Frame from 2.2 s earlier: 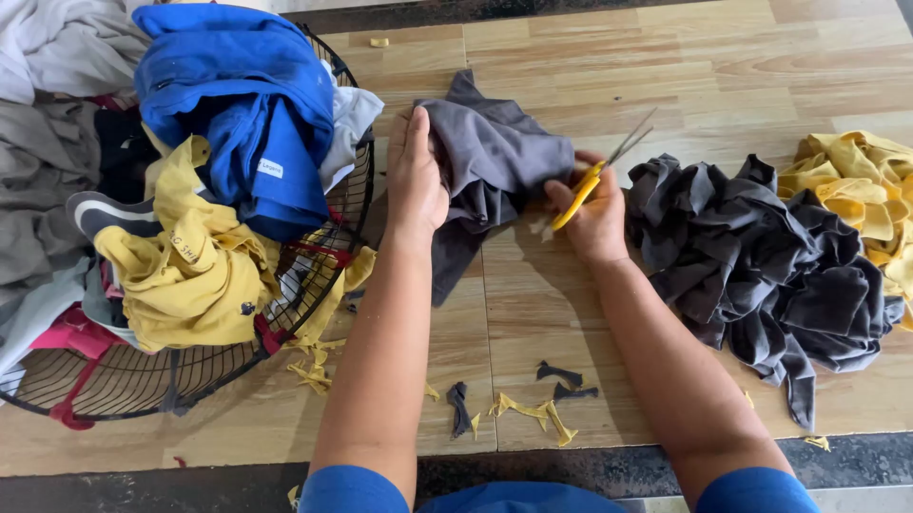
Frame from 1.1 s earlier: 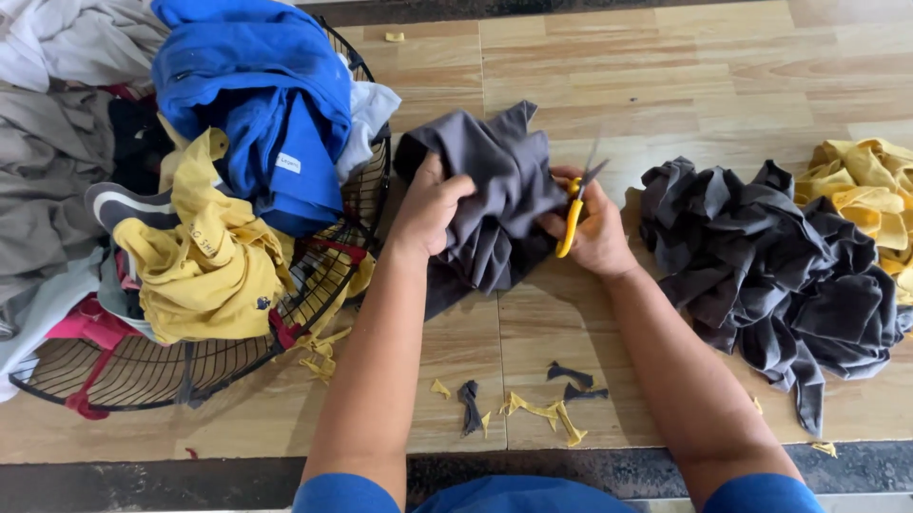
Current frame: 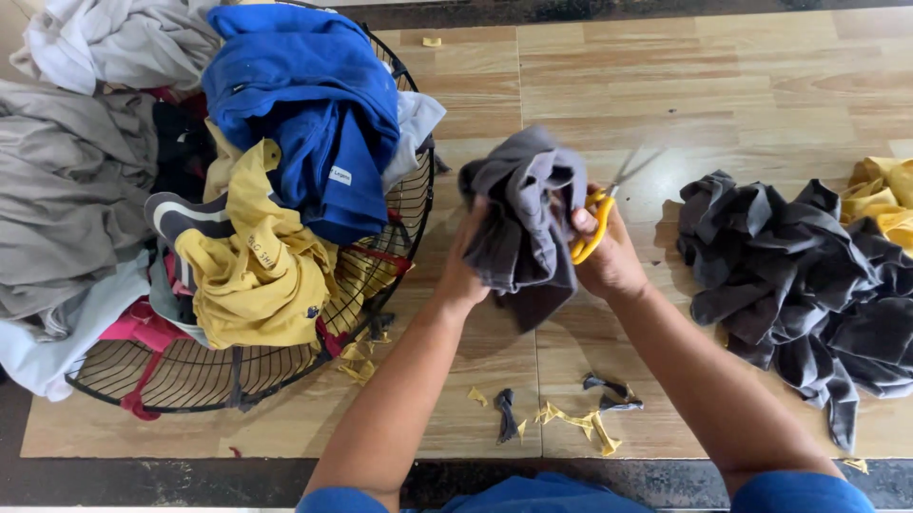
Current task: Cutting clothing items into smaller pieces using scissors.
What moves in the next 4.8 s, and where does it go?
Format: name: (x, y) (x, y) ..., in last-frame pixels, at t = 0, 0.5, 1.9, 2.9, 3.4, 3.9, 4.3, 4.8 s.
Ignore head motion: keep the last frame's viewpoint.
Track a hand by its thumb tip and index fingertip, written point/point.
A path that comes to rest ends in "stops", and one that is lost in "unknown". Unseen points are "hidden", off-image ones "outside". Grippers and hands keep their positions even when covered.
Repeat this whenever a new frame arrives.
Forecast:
yellow-handled scissors: (608, 197) (761, 101) (632, 202) (669, 153) (534, 140) (654, 97) (683, 115) (619, 128)
large gray garment: (528, 217) (570, 148) (569, 193) (582, 180) (609, 204) (600, 187) (609, 172) (610, 205)
left hand: (495, 208)/(528, 179) (472, 213)/(453, 149) (490, 203)/(492, 202) (491, 245)/(489, 235) (530, 292)/(522, 291) (505, 213)/(512, 187) (469, 166)/(467, 165) (511, 173)/(492, 166)
right hand: (574, 212)/(572, 179) (728, 125)/(755, 93) (622, 242)/(619, 203) (655, 182)/(678, 138) (533, 163)/(538, 128) (635, 136)/(666, 90) (691, 139)/(703, 110) (601, 161)/(625, 130)

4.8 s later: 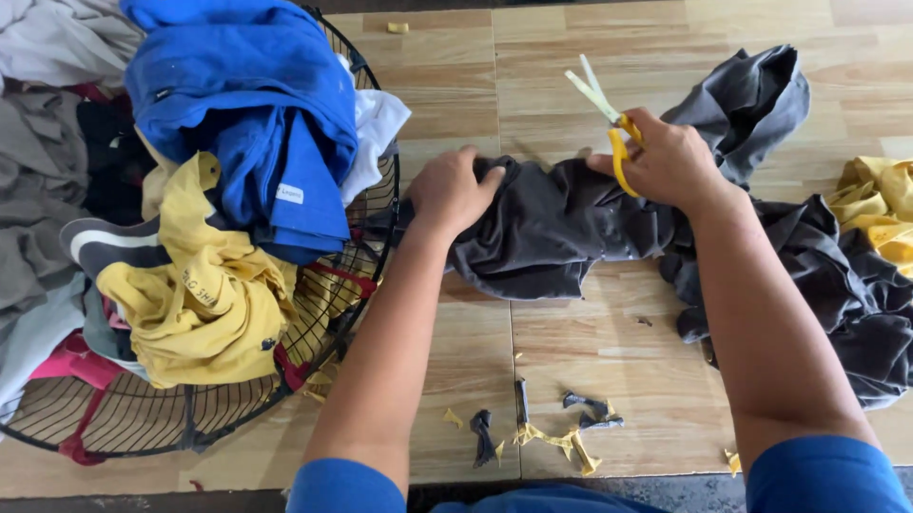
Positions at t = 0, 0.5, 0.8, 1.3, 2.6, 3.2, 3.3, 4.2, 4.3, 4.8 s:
yellow-handled scissors: (618, 125) (615, 155) (645, 175) (645, 178) (574, 262) (623, 205) (573, 232) (577, 167) (601, 152) (558, 229)
large gray garment: (606, 211) (597, 190) (604, 196) (601, 194) (609, 172) (592, 206) (601, 177) (611, 138) (612, 130) (603, 179)
left hand: (499, 176)/(478, 166) (471, 130)/(470, 117) (471, 148)/(473, 124) (468, 249)/(472, 240) (479, 251)/(489, 236) (490, 235)/(494, 223) (488, 242)/(497, 227) (483, 233)/(488, 208) (527, 285)/(532, 278) (489, 257)/(489, 272)
right hand: (597, 163)/(624, 126) (628, 185)/(620, 141) (619, 228)/(617, 165) (620, 207)/(621, 167) (572, 277)/(575, 239) (598, 237)/(630, 192) (550, 263)/(567, 227) (546, 189)/(570, 143) (561, 179)/(580, 132) (534, 260)/(529, 216)

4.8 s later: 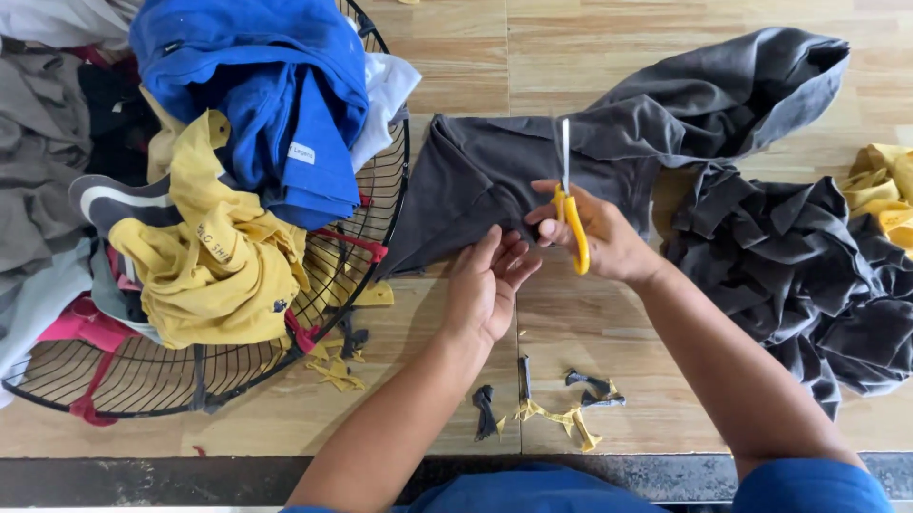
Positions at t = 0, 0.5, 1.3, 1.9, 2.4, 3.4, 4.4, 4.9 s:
yellow-handled scissors: (568, 200) (607, 210) (528, 256) (525, 253) (531, 260) (522, 253) (545, 266) (526, 262)
left hand: (496, 227)/(496, 242) (522, 221)/(515, 233) (513, 188)/(502, 203) (512, 203)/(512, 224) (519, 214)/(516, 234) (511, 211)/(502, 226) (493, 205)/(489, 223) (496, 215)/(490, 232)
right hand: (543, 229)/(539, 186) (584, 231)/(572, 200) (506, 263)/(514, 283) (502, 258)/(512, 286) (503, 260)/(516, 291) (500, 261)/(518, 285) (529, 266)/(535, 308) (509, 260)/(514, 296)

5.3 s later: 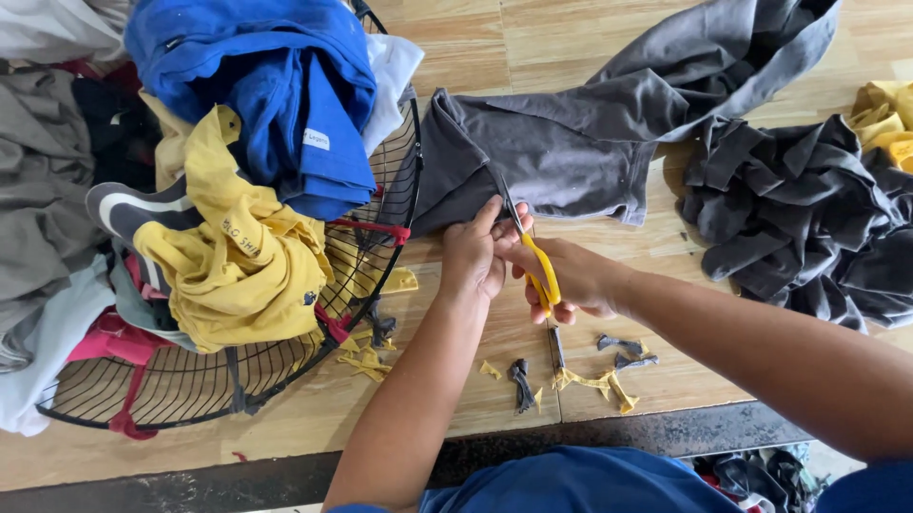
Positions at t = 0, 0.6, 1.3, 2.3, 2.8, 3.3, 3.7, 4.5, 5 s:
yellow-handled scissors: (525, 239) (530, 234) (532, 227) (527, 207) (525, 200) (521, 167) (518, 151) (509, 123) (558, 75)
large gray garment: (616, 125) (627, 125) (625, 127) (627, 131) (622, 130) (635, 124) (636, 122) (638, 120) (665, 118)
left hand: (494, 200)/(496, 215) (504, 200)/(507, 215) (510, 215)/(510, 228) (515, 232)/(522, 241) (512, 236)/(520, 260) (520, 225)/(509, 266) (516, 236)/(516, 247) (521, 234)/(500, 278) (489, 232)/(495, 238)
right hand: (504, 244)/(515, 279) (504, 231)/(516, 267) (501, 227)/(518, 262) (501, 209)/(526, 247) (504, 205)/(525, 234) (500, 162)/(512, 198) (494, 149)/(507, 185) (482, 120)/(494, 155) (533, 66)/(530, 91)

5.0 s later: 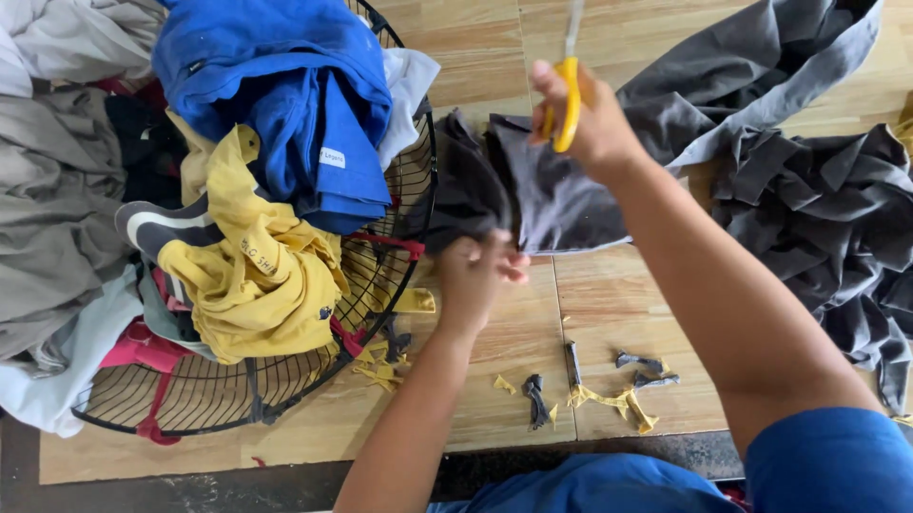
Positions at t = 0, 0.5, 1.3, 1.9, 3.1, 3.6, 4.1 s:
yellow-handled scissors: (568, 74) (648, 136) (727, 110) (743, 11) (673, 195) (647, 166) (756, 92)
large gray garment: (678, 114) (678, 114) (611, 119) (585, 151) (568, 196) (564, 173) (594, 141)
small gray fabric piece: (464, 182) (437, 183) (400, 190) stops
left hand: (499, 235)/(506, 241) (566, 244)/(478, 205) (565, 196)/(557, 196) (490, 225)/(470, 220) (565, 73)/(578, 65) (560, 173)/(522, 71) (557, 232)/(569, 150)
right hand: (541, 67)/(540, 91) (604, 166)/(621, 142) (697, 150)/(746, 101) (700, 35)/(708, 4) (653, 259)/(644, 238) (641, 210)/(644, 165) (719, 117)/(773, 73)

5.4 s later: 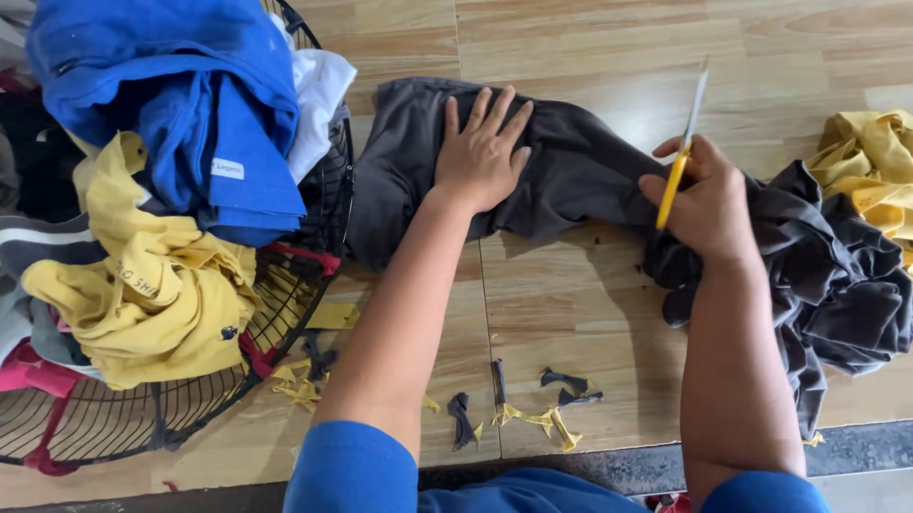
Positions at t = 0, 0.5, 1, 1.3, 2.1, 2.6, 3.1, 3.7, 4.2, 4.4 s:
yellow-handled scissors: (682, 154) (587, 223) (627, 181) (632, 145) (642, 126) (573, 217) (622, 193) (616, 190) (594, 226) (559, 250)
large gray garment: (539, 164) (533, 165) (531, 155) (532, 162) (512, 155) (512, 155) (512, 161) (513, 157) (517, 150) (520, 150)
left hand: (527, 148)/(525, 104) (519, 147)/(520, 121) (536, 166)/(523, 109) (518, 138)/(518, 94) (471, 195)/(490, 189) (534, 235)/(552, 243) (524, 192)/(524, 224) (536, 184)/(528, 197) (530, 179)/(524, 194) (527, 156)/(529, 175)
right hand: (648, 189)/(659, 157) (582, 250)/(587, 204) (636, 208)/(621, 163) (591, 168)/(608, 127) (627, 129)/(599, 102) (565, 244)/(572, 201) (594, 225)/(597, 186) (583, 231)/(605, 180) (558, 248)/(565, 213) (537, 257)/(539, 259)

